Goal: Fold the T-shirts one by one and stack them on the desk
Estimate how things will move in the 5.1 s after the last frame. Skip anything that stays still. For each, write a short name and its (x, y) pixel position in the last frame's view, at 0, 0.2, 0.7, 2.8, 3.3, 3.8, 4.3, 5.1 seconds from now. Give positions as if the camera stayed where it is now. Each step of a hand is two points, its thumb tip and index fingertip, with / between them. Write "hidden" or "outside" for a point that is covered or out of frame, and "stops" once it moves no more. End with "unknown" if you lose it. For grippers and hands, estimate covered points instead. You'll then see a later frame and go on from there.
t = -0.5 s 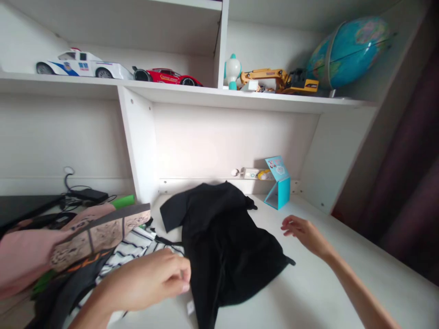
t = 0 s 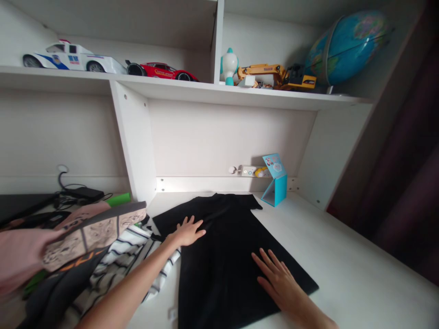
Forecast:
black T-shirt with white lettering: (230, 251) (228, 255) (221, 246) (240, 248) (233, 248) (234, 249) (230, 251) (226, 262)
left hand: (205, 230)/(202, 220) (202, 220)/(201, 213) (199, 214)/(198, 207) (217, 200)/(216, 198) (221, 221)/(218, 210) (220, 221)/(217, 210) (213, 208)/(212, 203) (211, 210)/(213, 208)
right hand: (258, 280)/(253, 257) (273, 324)/(263, 287) (249, 246)/(249, 229) unknown

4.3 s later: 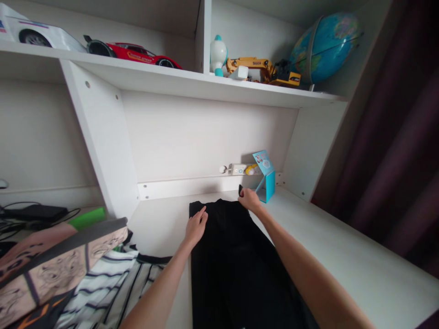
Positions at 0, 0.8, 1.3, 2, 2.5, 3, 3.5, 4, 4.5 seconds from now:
black T-shirt with white lettering: (232, 260) (231, 279) (226, 274) (233, 286) (247, 316) outside (236, 273) (229, 269) (255, 228)
left hand: (207, 214)/(206, 208) (206, 216)/(207, 213) (211, 215)/(212, 210) (238, 230)/(229, 217) outside outside (204, 230)/(204, 228) (201, 233)/(200, 230) (200, 216)/(204, 207)
right hand: (237, 198)/(240, 196) outside/(291, 308) unknown

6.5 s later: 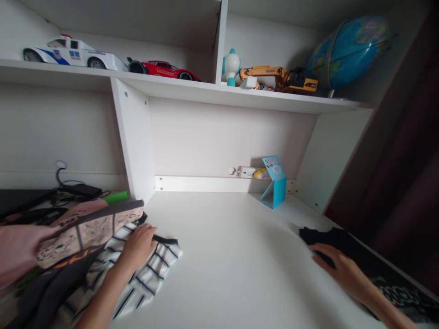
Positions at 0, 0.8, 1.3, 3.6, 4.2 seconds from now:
black T-shirt with white lettering: (364, 265) (398, 303) stops
white T-shirt with black stripes: (137, 272) (134, 278) (216, 255) hidden (241, 256)
left hand: (153, 240)/(157, 235) (160, 243)/(162, 241) (188, 242)/(192, 231) (178, 159)/(177, 157) (171, 274)/(175, 272)
right hand: (315, 259)/(310, 250) (189, 251)/(185, 250) (272, 238)/(280, 254) (352, 156)/(355, 154) (328, 255)/(326, 245)

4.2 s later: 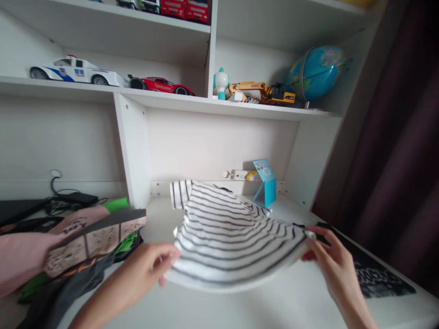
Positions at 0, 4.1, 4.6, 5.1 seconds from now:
white T-shirt with black stripes: (230, 236) (250, 258) (245, 263) (246, 264)
left hand: (173, 265)/(176, 265) (213, 198)/(213, 198) (217, 228)/(212, 216) unknown

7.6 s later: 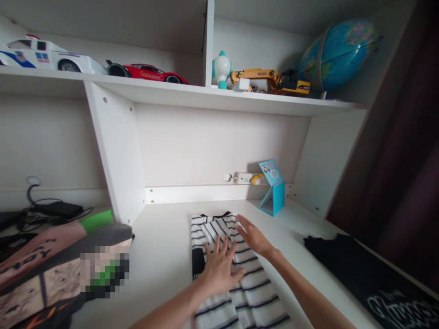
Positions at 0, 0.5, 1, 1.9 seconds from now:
white T-shirt with black stripes: (233, 272) (243, 315) outside (231, 281)
left hand: (246, 271)/(238, 242) outside/(248, 284) outside (198, 245)/(200, 239)
right hand: (238, 230)/(236, 219) outside unknown

